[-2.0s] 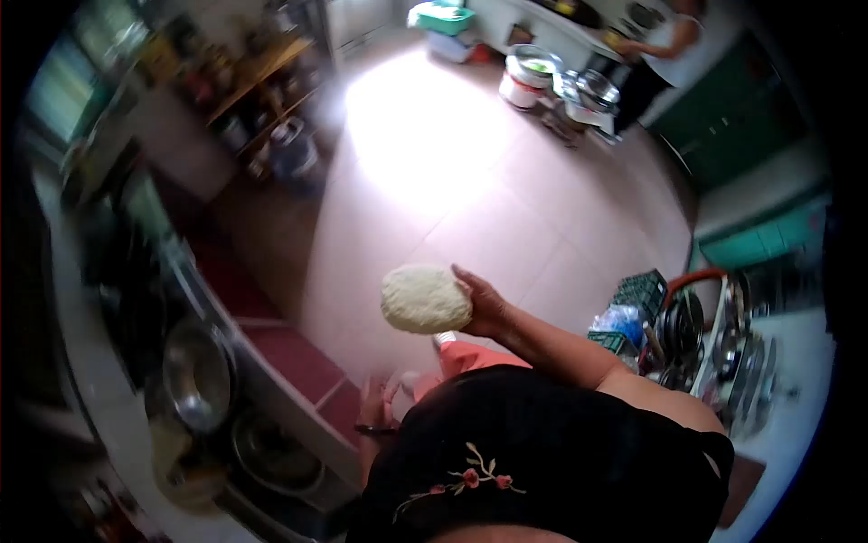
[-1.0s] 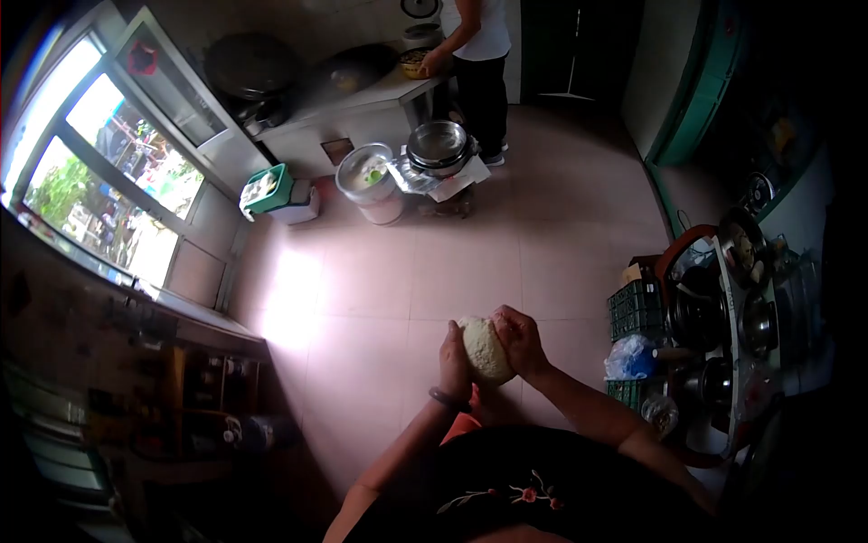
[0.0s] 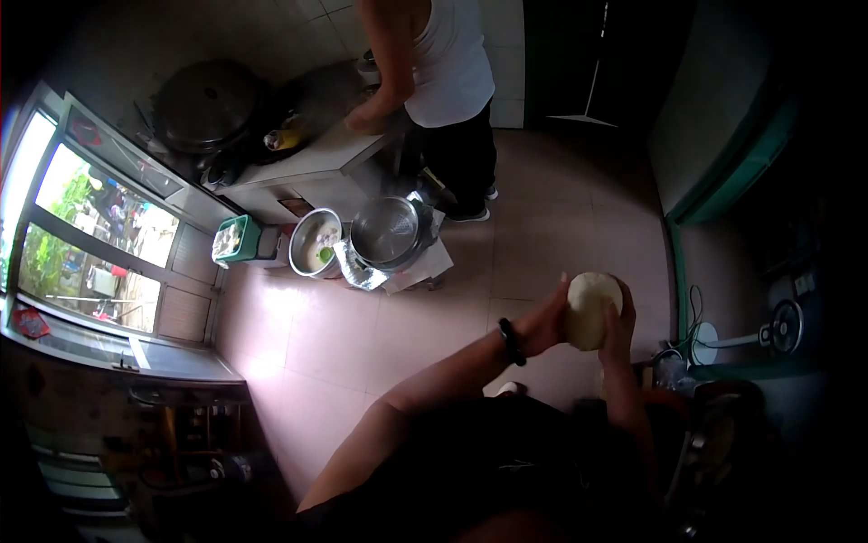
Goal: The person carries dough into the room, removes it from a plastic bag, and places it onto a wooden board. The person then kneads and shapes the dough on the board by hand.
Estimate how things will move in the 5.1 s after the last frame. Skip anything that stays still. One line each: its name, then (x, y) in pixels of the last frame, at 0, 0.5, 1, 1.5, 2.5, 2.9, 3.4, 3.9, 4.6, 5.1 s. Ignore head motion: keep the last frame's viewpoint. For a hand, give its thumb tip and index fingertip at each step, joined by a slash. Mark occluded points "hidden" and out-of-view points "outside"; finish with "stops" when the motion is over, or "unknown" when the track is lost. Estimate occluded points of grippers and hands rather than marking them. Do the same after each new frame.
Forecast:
large ball of dough: (593, 310) (610, 168) (624, 88) (589, 46) (573, 14) (572, 15) (572, 16) (578, 13) outside outside
green wooden door leaf: (562, 60) (562, 60) (562, 60) (562, 60) outside outside outside stops
green wooden door leaf: (637, 65) (637, 65) (637, 65) (637, 65) (637, 65) (637, 65) (628, 3) (646, 3) stops
left hand: (561, 275)/(592, 293) (586, 143)/(612, 162) (600, 76)/(624, 87) (571, 39)/(586, 38) (556, 10)/(568, 10) (557, 11)/(567, 11) (556, 11)/(571, 13) (564, 6)/(576, 11) outside outside
right hand: (612, 297)/(611, 278) (636, 140)/(620, 138) (637, 69)/(626, 72) (610, 28)/(605, 35) outside outside (592, 11)/(588, 7) (592, 9)/(593, 9) (602, 21)/(607, 25) (616, 28)/(622, 32)

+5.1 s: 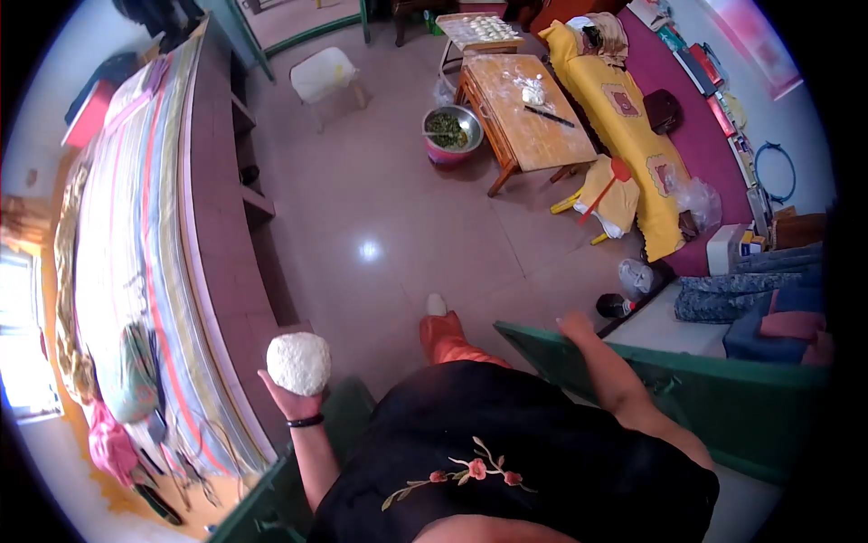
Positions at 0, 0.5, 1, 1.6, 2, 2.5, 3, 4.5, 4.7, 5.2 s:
large ball of dough: (298, 364) (292, 235) (315, 86) (437, 87) (427, 99) (494, 149) (519, 200) (561, 234) (564, 237) (486, 185)
green wooden door leaf: (278, 495) (278, 495) (278, 495) (278, 495) outside outside outside (542, 532) (535, 508) (565, 533)
green wooden door leaf: (685, 400) (699, 429) (616, 427) stops
left hand: (261, 371)/(283, 341) (258, 238)/(284, 218) (290, 69)/(320, 68) (435, 59)/(455, 81) (431, 70)/(447, 94) (502, 118)/(520, 146) (531, 164)/(541, 195) (572, 195)/(578, 223) (567, 193)/(577, 226) (468, 146)/(499, 170)
right hand: (556, 319)/(568, 318) (552, 343)/(557, 346) (444, 388)/(442, 396) (317, 375)/(335, 387) (308, 447)/(326, 455) (413, 453)/(445, 451) (517, 483)/(539, 476) (561, 519)/(578, 514) (570, 514)/(585, 509) (549, 371)/(555, 364)

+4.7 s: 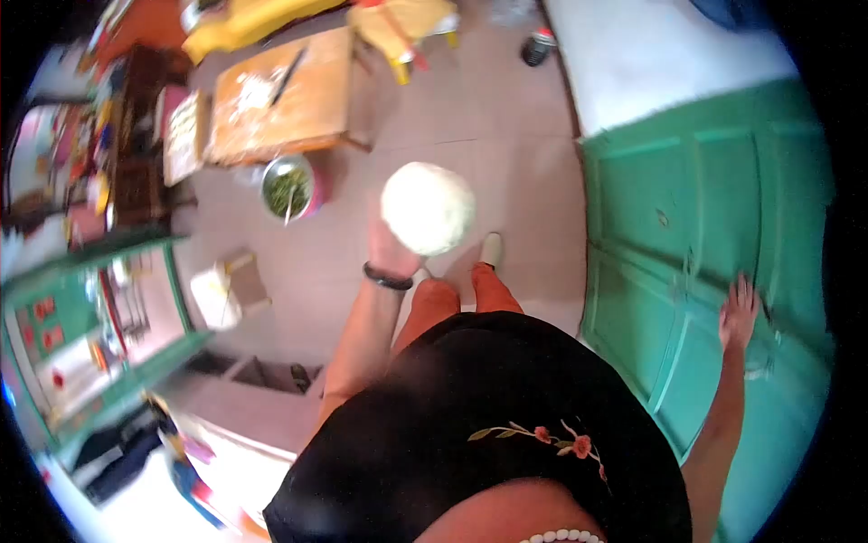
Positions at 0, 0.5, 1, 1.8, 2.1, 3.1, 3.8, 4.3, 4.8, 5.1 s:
large ball of dough: (427, 208) (344, 285) (248, 319) (174, 194) (149, 213) (120, 211) (97, 192) (94, 191) (98, 187) (94, 176)
clear plastic bag with red print: hidden hidden hidden (92, 194) (92, 194) (92, 194) (92, 194) (101, 190) (70, 201) (77, 184)
green wooden door leaf: (692, 364) (91, 205) stops
left hand: (367, 191)/(419, 174) (297, 292)/(328, 258) (221, 330)/(238, 301) (157, 206)/(175, 192) (139, 216)/(149, 197) (114, 211)/(125, 197) (95, 197)/(97, 193) (102, 195)/(101, 196) (61, 209)/(66, 203) (67, 202)/(71, 193)
right hand: (729, 300)/(737, 281) (582, 236)/(578, 221) (430, 220)/(433, 213) (166, 188)/(173, 175) (136, 187)/(146, 178) (113, 194)/(114, 207) (93, 179)/(95, 186) (91, 178)/(95, 181) (99, 173)/(100, 178) (93, 162)/(96, 165)

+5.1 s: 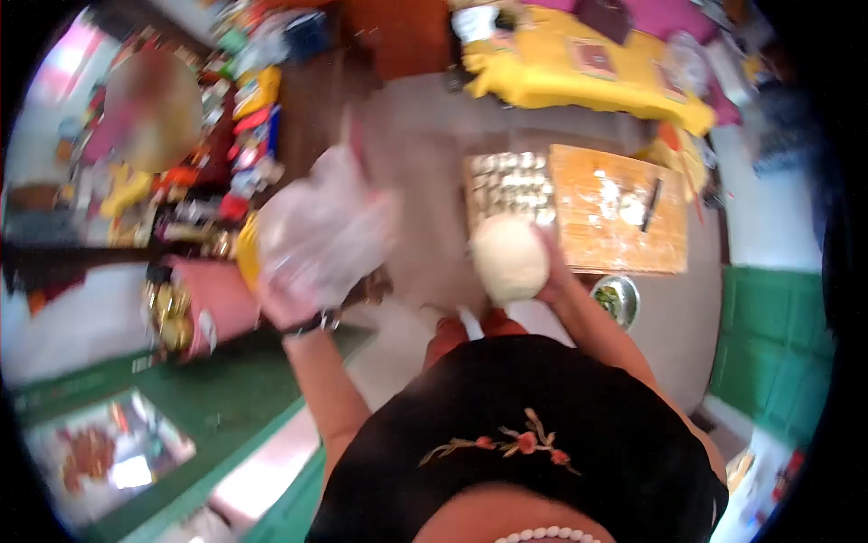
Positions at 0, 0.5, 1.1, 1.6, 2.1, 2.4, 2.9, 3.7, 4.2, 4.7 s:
large ball of dough: (510, 257) (532, 241) (519, 281) (519, 231) (581, 226) (580, 234) (548, 237) (528, 259) (514, 250) (484, 252)
clear plastic bag with red print: (325, 231) (406, 246) (434, 178) (555, 168) (581, 186) (540, 194) (531, 183) (502, 212) (507, 198) (508, 222)
left hand: (260, 272)/(277, 246) (306, 278)/(341, 225) (396, 193)/(401, 158) (531, 209)/(532, 191) (519, 226)/(523, 216) (522, 274)/(522, 259) (564, 278)/(513, 189) (477, 223)/(487, 212) (522, 260)/(494, 225) (449, 253)/(481, 226)
right hand: (537, 222)/(496, 223) (561, 199)/(515, 202) (528, 240)/(500, 251) (530, 163)/(504, 161) (598, 163)/(566, 158) (612, 180)/(563, 183) (570, 189)/(533, 196) (535, 219)/(508, 229) (536, 196)/(510, 213) (537, 186)/(523, 197)

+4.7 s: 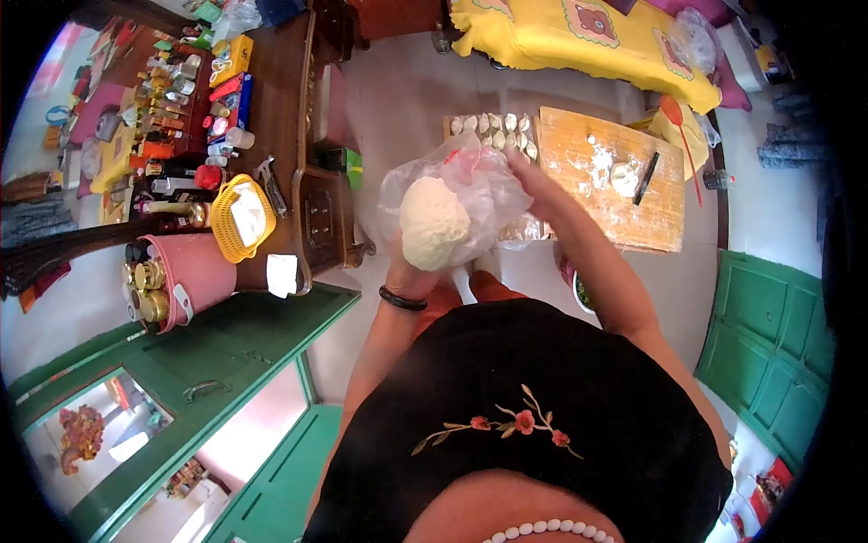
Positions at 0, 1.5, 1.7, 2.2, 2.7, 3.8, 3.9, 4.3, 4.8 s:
large ball of dough: (435, 224) (444, 252) (458, 253) (473, 254) (504, 252) (622, 237) (623, 230) (591, 159) (571, 141)
clear plastic bag with red print: (468, 190) (430, 255) (456, 254) (469, 255) (505, 253) (625, 233) (626, 227) (594, 157) (573, 140)
left hand: (393, 226)/(436, 195) (447, 248)/(449, 222) (444, 267)/(451, 243) (457, 236)/(466, 226) (492, 236)/(500, 235) (598, 224)/(606, 229) (602, 230)/(604, 233) (581, 243)/(580, 242) (548, 251)/(548, 249)
right hand: (506, 152)/(494, 162) (351, 215)/(357, 207) (428, 196)/(437, 200) (480, 237)/(475, 223) (552, 230)/(513, 233) (632, 218)/(619, 211) (633, 210)/(622, 203) (606, 152)/(598, 147) (581, 150)/(579, 150)

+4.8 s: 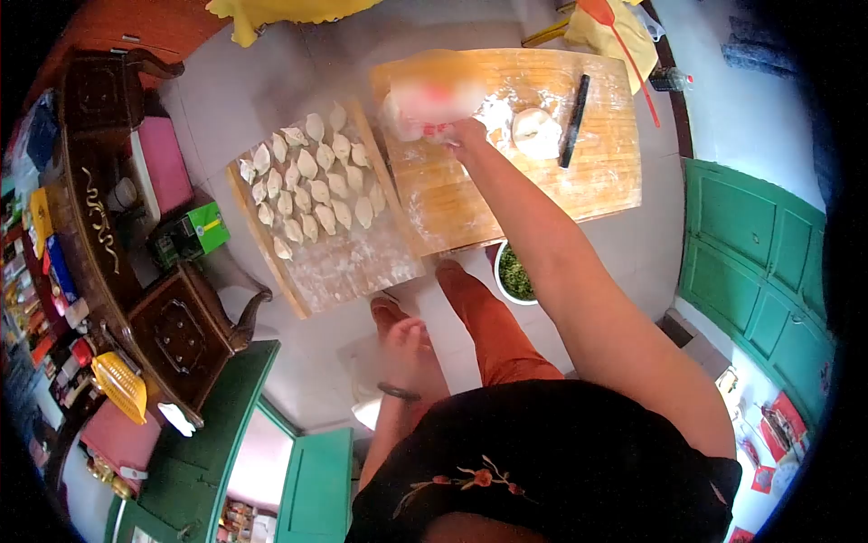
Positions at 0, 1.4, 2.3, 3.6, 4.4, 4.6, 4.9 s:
large ball of dough: (427, 109) (434, 133) (434, 133) hidden hidden hidden hidden
clear plastic bag with red print: (430, 107) (435, 134) (435, 134) hidden hidden hidden hidden
white sack with yellow stripe: hidden (405, 421) (405, 421) (453, 404) (451, 386) stops
left hand: (415, 326)/(417, 319) (466, 441)/(463, 434) (461, 420)/(461, 413) (492, 385)/(496, 378) (492, 422)/(493, 424) (514, 419)/(510, 422) (487, 404)/(484, 407)
right hand: (451, 115)/(450, 114) (538, 429)/(525, 432) (558, 390)/(554, 387) (562, 348)/(559, 344) stops

